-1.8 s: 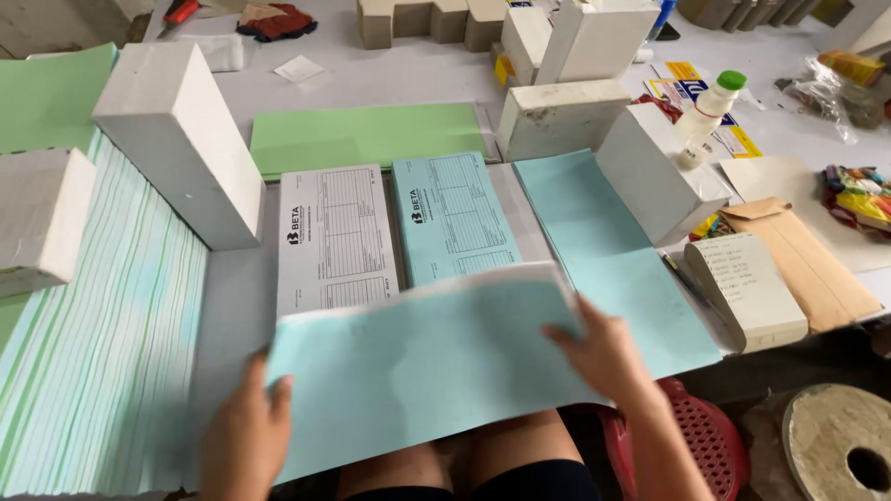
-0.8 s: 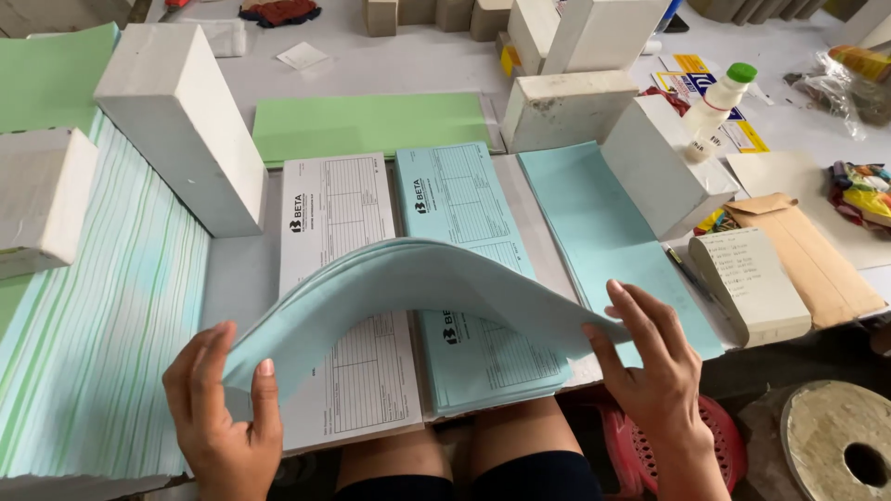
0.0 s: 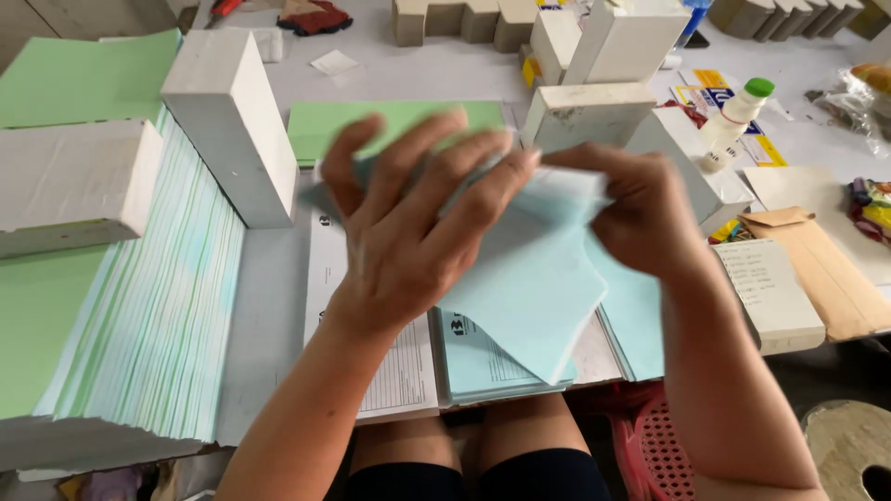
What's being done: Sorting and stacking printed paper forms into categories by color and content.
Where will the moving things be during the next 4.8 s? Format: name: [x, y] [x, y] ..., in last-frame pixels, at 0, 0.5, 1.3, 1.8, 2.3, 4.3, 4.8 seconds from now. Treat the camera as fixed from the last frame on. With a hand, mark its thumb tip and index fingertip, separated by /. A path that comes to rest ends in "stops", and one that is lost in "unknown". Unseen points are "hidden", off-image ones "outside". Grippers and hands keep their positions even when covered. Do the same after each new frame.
sheaf of collated forms with blank blue back: [515, 264] [566, 116] [583, 86] [575, 129] [558, 141] [627, 264] [602, 250]
left hand: [507, 173]/[510, 160] [492, 117]/[483, 86] [493, 169]/[484, 130] [485, 218]/[471, 184] [487, 243]/[469, 213] [613, 273]/[587, 231] [648, 295]/[637, 238]
right hand: [561, 193]/[554, 165] [655, 76]/[644, 92] [611, 148]/[598, 141] [588, 203]/[595, 192] [577, 236]/[590, 207] unknown

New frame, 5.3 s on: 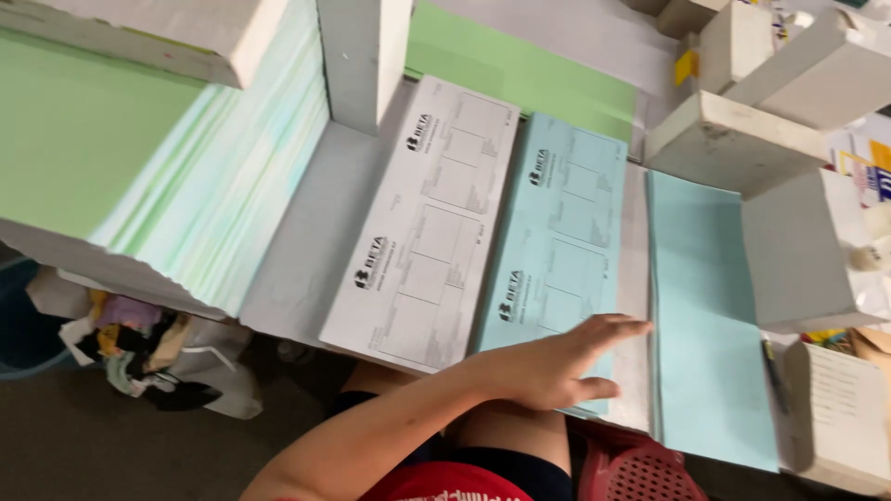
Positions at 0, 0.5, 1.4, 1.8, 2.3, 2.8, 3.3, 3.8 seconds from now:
sheaf of white and blue BETA forms: hidden [419, 210] [433, 210] [464, 217] [573, 249] [558, 232] [426, 211] [439, 218]
left hand: [613, 393]/[640, 321] [311, 277]/[317, 241] [354, 335]/[359, 304] [366, 358]/[375, 337] [369, 346]/[371, 337] [380, 349]/[368, 341] [373, 348]/[363, 328] [376, 348]/[381, 321]

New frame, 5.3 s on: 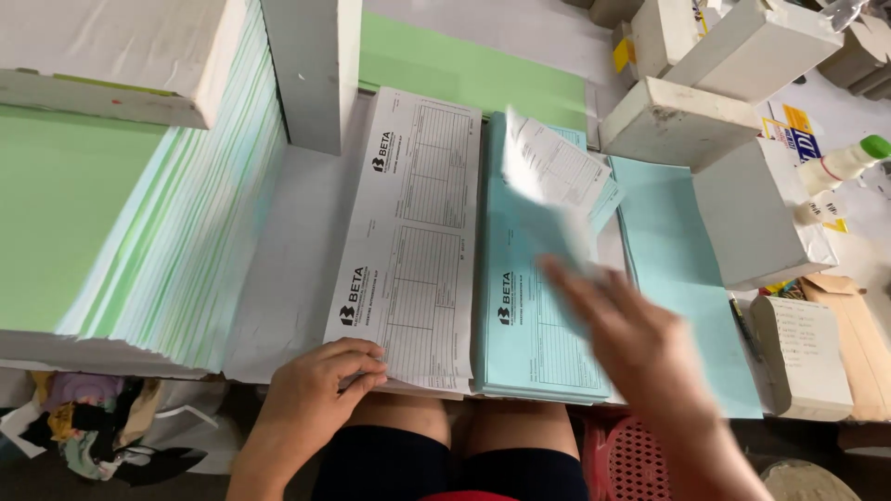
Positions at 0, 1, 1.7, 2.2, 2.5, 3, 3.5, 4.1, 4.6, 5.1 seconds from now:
sheaf of white and blue BETA forms: [554, 202] [479, 202] [538, 229] [538, 239] [626, 195] [415, 210] [513, 164] [555, 239] [571, 244] [575, 241]
left hand: [379, 377]/[377, 368] [360, 373]/[359, 360] [378, 377]/[366, 372] [380, 379]/[376, 373] [378, 373]/[370, 367] [368, 366]/[364, 345] [375, 364]/[359, 320] [409, 406]/[392, 357] outside unknown
right hand: [596, 310]/[569, 264] [524, 310]/[499, 287] [573, 378]/[572, 371] [603, 351]/[609, 347] [671, 250]/[673, 225] [410, 368]/[414, 365] [581, 262]/[565, 225] [564, 389]/[558, 378] [547, 360]/[557, 350] [549, 352]/[556, 343]

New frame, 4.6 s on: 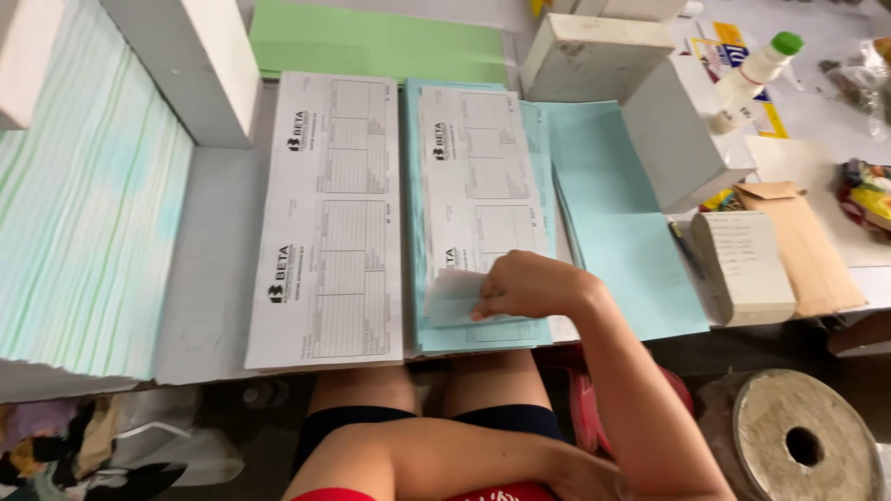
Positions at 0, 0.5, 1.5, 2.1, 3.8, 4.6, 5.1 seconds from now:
right hand: [476, 316]/[491, 306] [476, 307]/[488, 299] [481, 304]/[496, 300] [473, 296]/[497, 294] [480, 294]/[489, 296] [482, 293]/[492, 298] [491, 294]/[502, 297]

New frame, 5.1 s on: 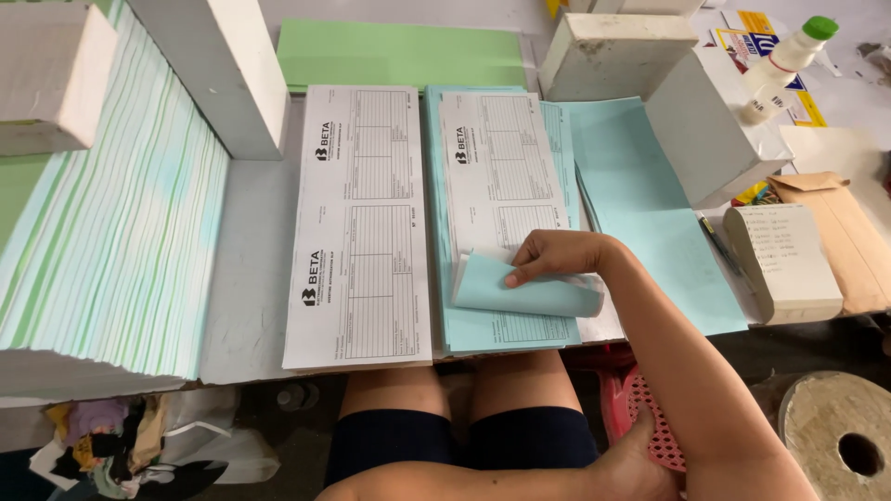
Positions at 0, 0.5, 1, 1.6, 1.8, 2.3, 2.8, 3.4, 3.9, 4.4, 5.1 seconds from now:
sheaf of white and blue BETA forms: [508, 199] [503, 203] [500, 213] [615, 195] [610, 139] [389, 227] [449, 243] [521, 214] [519, 213] [517, 213] [563, 143]
left hand: [647, 401]/[727, 475] [642, 409]/[714, 483] [365, 406]/[361, 369] [327, 378]/[328, 366] [326, 379]/[322, 365] [341, 375]/[336, 365] [356, 398]/[342, 358] [341, 374]/[337, 362] [349, 380]/[345, 371] [349, 385]/[349, 368] [344, 369]/[337, 362]
right hand: [508, 287]/[520, 291] [505, 288]/[516, 291] [521, 362]/[519, 345] [701, 234]/[701, 202] [657, 173]/[639, 137] [380, 388]/[377, 362] [489, 353]/[487, 340] [533, 381]/[543, 357] [537, 356]/[536, 345] [561, 327]/[575, 316] [622, 173]/[624, 103]

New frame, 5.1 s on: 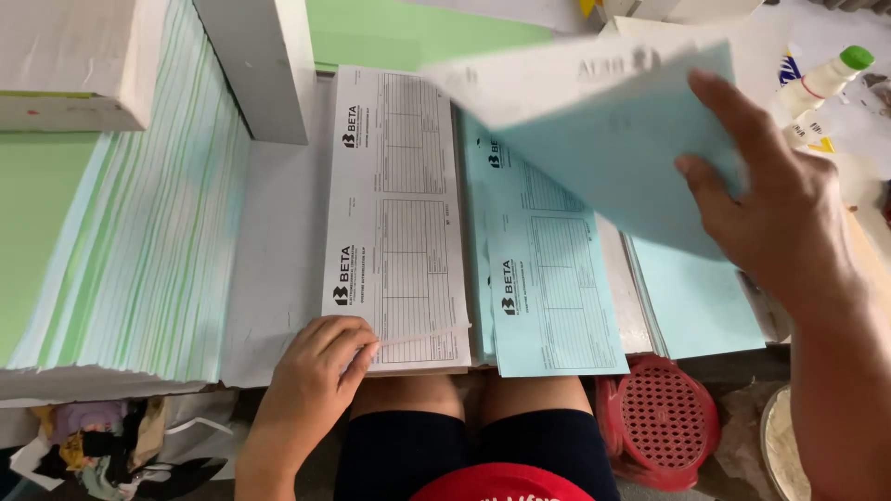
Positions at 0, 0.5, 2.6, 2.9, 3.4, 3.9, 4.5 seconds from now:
sheaf of white and blue BETA forms: [620, 139] [415, 193] [546, 112] [501, 105] [502, 190] [469, 248] [497, 322]
left hand: [376, 350]/[367, 343] [364, 344]/[356, 323] [288, 156]/[223, 112] [266, 172]/[221, 133] [299, 256]/[259, 218] [306, 300]/[283, 279] [274, 296]/[258, 284]
right hand: [675, 173]/[690, 105] [424, 337]/[420, 328] unknown

